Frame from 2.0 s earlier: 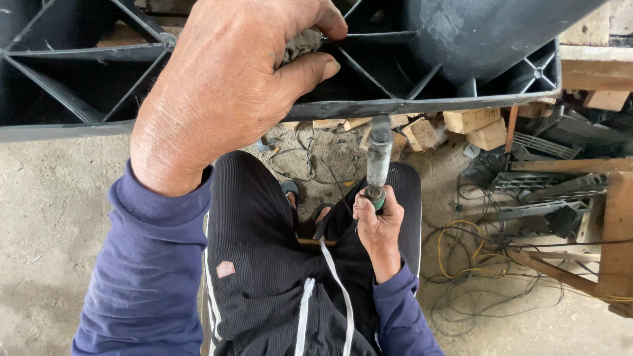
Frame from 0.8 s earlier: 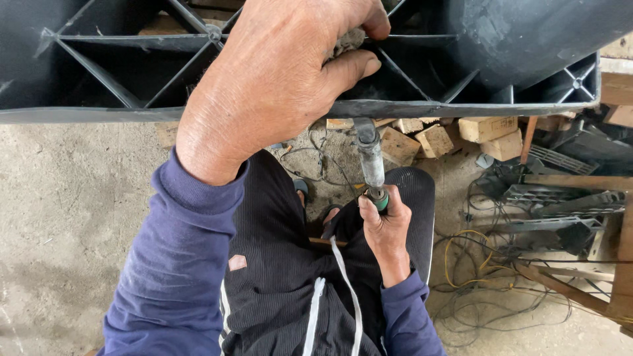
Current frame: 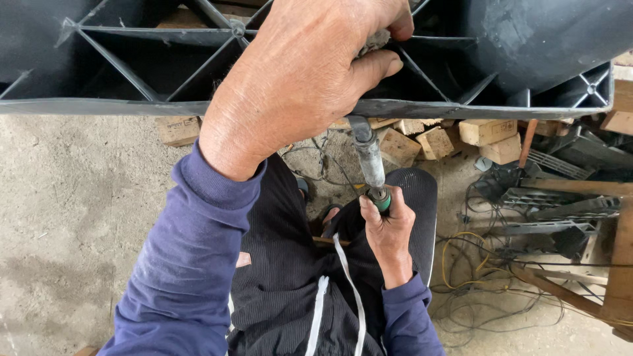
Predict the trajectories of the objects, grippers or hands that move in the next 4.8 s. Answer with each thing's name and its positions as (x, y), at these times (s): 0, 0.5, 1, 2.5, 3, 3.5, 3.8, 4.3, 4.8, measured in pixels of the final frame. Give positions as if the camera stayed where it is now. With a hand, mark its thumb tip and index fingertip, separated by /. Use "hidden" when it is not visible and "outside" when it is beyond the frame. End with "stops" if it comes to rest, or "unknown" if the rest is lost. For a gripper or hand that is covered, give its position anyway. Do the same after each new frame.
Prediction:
soldering iron with green handle: (373, 170) (371, 170) (369, 171) (372, 178) (365, 171) (390, 176) (401, 175) stops
wadded gray rag: (373, 42) (374, 41) (374, 42) (374, 38) (375, 38) (377, 42) (385, 38) (446, 65) (429, 69)
left hand: (389, 63)/(389, 41) (388, 62)/(386, 40) (390, 61)/(388, 42) (391, 57)/(386, 40) (395, 57)/(390, 37) (397, 60)/(399, 37) (408, 61)/(413, 35) (473, 95)/(480, 75) (459, 95)/(461, 81)
right hand: (362, 197)/(371, 194) (359, 197)/(370, 193) (359, 197)/(370, 194) (362, 206)/(370, 203) (353, 197)/(365, 192) (374, 202)/(378, 201) (384, 200)/(389, 201) (387, 203)/(383, 201) (400, 219)/(386, 208)

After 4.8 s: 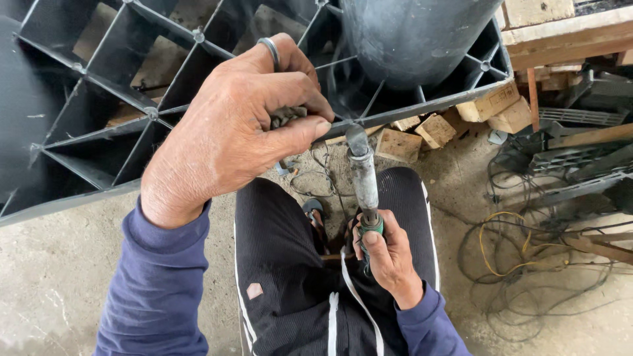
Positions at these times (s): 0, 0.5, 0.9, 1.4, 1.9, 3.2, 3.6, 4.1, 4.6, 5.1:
soldering iron with green handle: (366, 189) (363, 189) (364, 190) (360, 190) (362, 188) (359, 193) (362, 195) (377, 197) (369, 186) (362, 191)
left hand: (321, 128)/(321, 115) (322, 128)/(316, 118) (323, 129)/(318, 119) (329, 129)/(324, 119) (325, 132)/(320, 118) (329, 132)/(320, 121) (324, 137)/(312, 127) (321, 136)/(313, 124) (269, 116)/(273, 96) (352, 239)/(354, 225)
right hand: (369, 232)/(360, 222) (363, 237)/(355, 225) (364, 239)/(357, 231) (363, 240)/(353, 233) (361, 237)/(355, 231) (352, 239)/(350, 233) (354, 240)/(350, 232) (369, 262)/(372, 255) (362, 225)/(362, 220) (359, 229)/(364, 219)

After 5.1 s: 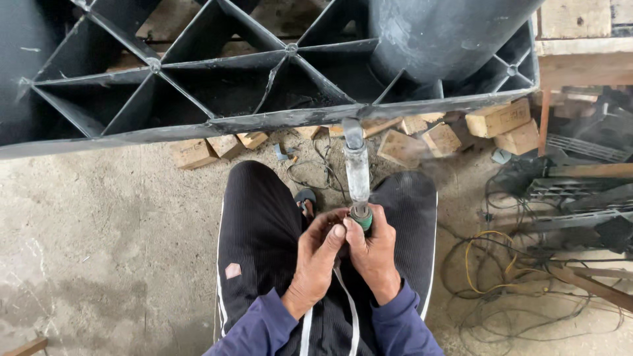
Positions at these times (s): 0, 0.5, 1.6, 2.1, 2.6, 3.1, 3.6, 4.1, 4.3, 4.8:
soldering iron with green handle: (358, 181) (359, 183) (372, 179) (377, 176) (371, 184) (396, 200) (383, 186) (365, 184) (373, 186) (383, 184)
wadded gray rag: hidden hidden (336, 233) (339, 230) (336, 238) (368, 267) (346, 232) (347, 228) (347, 227) (348, 223)
left hand: (339, 228)/(345, 214) (352, 235)/(355, 209) (358, 239)/(356, 211) (359, 237)/(359, 210) (359, 244)/(359, 217) (383, 289)/(391, 268) (369, 236)/(372, 229) (361, 227)/(369, 221) (363, 227)/(370, 221) (369, 230)/(369, 213)
right hand: (350, 219)/(357, 210) (349, 217)/(359, 208) (355, 217)/(357, 213) (358, 216)/(362, 210) (356, 222)/(362, 216) (399, 290)/(410, 245) (381, 233)/(385, 207) (371, 226)/(379, 200) (374, 228)/(382, 201) (381, 232)/(385, 207)

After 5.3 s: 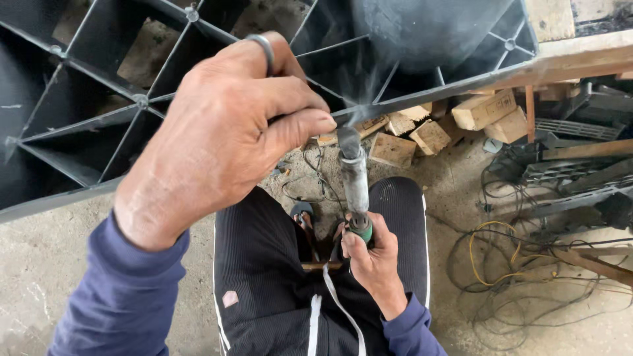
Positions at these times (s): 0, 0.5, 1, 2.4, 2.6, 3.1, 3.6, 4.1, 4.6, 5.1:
soldering iron with green handle: (356, 190) (366, 184) (395, 202) (374, 179) (377, 180) (364, 182) (340, 183) (317, 189) (321, 186) (379, 187)
wadded gray rag: hidden hidden hidden (310, 241) (313, 232) (310, 234) (304, 236) (276, 232) (256, 230) (237, 177)
left hand: (330, 121)/(319, 102) (327, 129)/(307, 123) (328, 121)/(307, 119) (317, 253)/(309, 220) (316, 247)/(303, 209) (314, 249)/(306, 218) (307, 251)/(299, 219) (276, 248)/(263, 220) (265, 249)/(242, 214) (244, 202)/(235, 186)
right hand: (350, 234)/(350, 220) (351, 232)/(350, 215) (386, 271)/(387, 246) (369, 219)/(375, 205) (367, 221)/(369, 206) (357, 222)/(356, 209) (337, 220)/(346, 203) (321, 222)/(333, 203) (324, 218)/(336, 201) (359, 227)/(359, 216)

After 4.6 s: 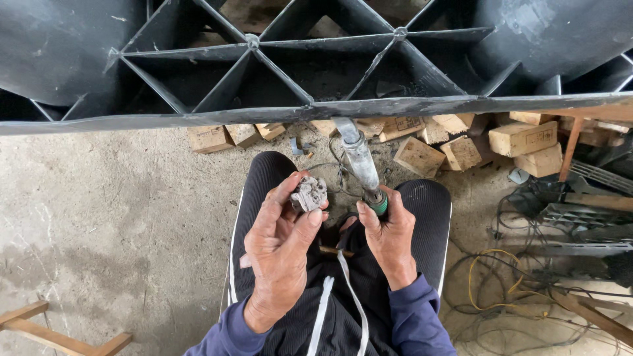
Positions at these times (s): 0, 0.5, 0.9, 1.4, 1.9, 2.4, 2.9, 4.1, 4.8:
soldering iron with green handle: (363, 170) (423, 182) (445, 198) (461, 195) (481, 191) (452, 181) (457, 178) (360, 170) (368, 171)
wadded gray rag: (310, 194) (322, 133) (370, 114) (416, 124) (423, 135) (327, 165) (318, 156) (314, 189) (313, 183)
left hand: (316, 214)/(298, 176) (318, 160)/(323, 140) (362, 130)/(384, 109) (404, 110)/(420, 94) (393, 126)/(405, 114) (316, 156)/(326, 143) (303, 125)/(319, 126) (312, 184)/(316, 175) (311, 180)/(316, 169)
right hand: (359, 202)/(373, 188) (395, 217)/(393, 207) (413, 230)/(409, 215) (426, 227)/(419, 215) (438, 225)/(427, 214) (421, 218)/(412, 207) (418, 220)/(412, 212) (350, 208)/(357, 201) (352, 207)/(361, 199)

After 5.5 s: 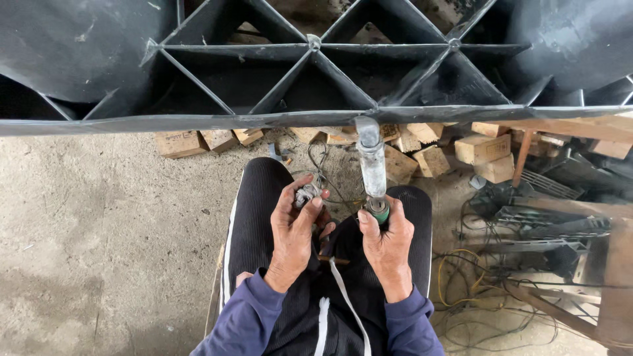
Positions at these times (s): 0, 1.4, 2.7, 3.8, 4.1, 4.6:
soldering iron with green handle: (374, 175) (381, 175) (365, 184) (348, 184) (357, 183) (366, 184)
wadded gray rag: (308, 196) (272, 144) (302, 189) stops
left hand: (318, 199)/(313, 178) (285, 138)/(271, 134) (314, 188)/(307, 179) stops
right hand: (361, 209)/(372, 199) (363, 211)/(365, 206) (343, 226)/(343, 221) (339, 219)/(346, 212) (344, 214)/(354, 207) (348, 215)/(354, 211)

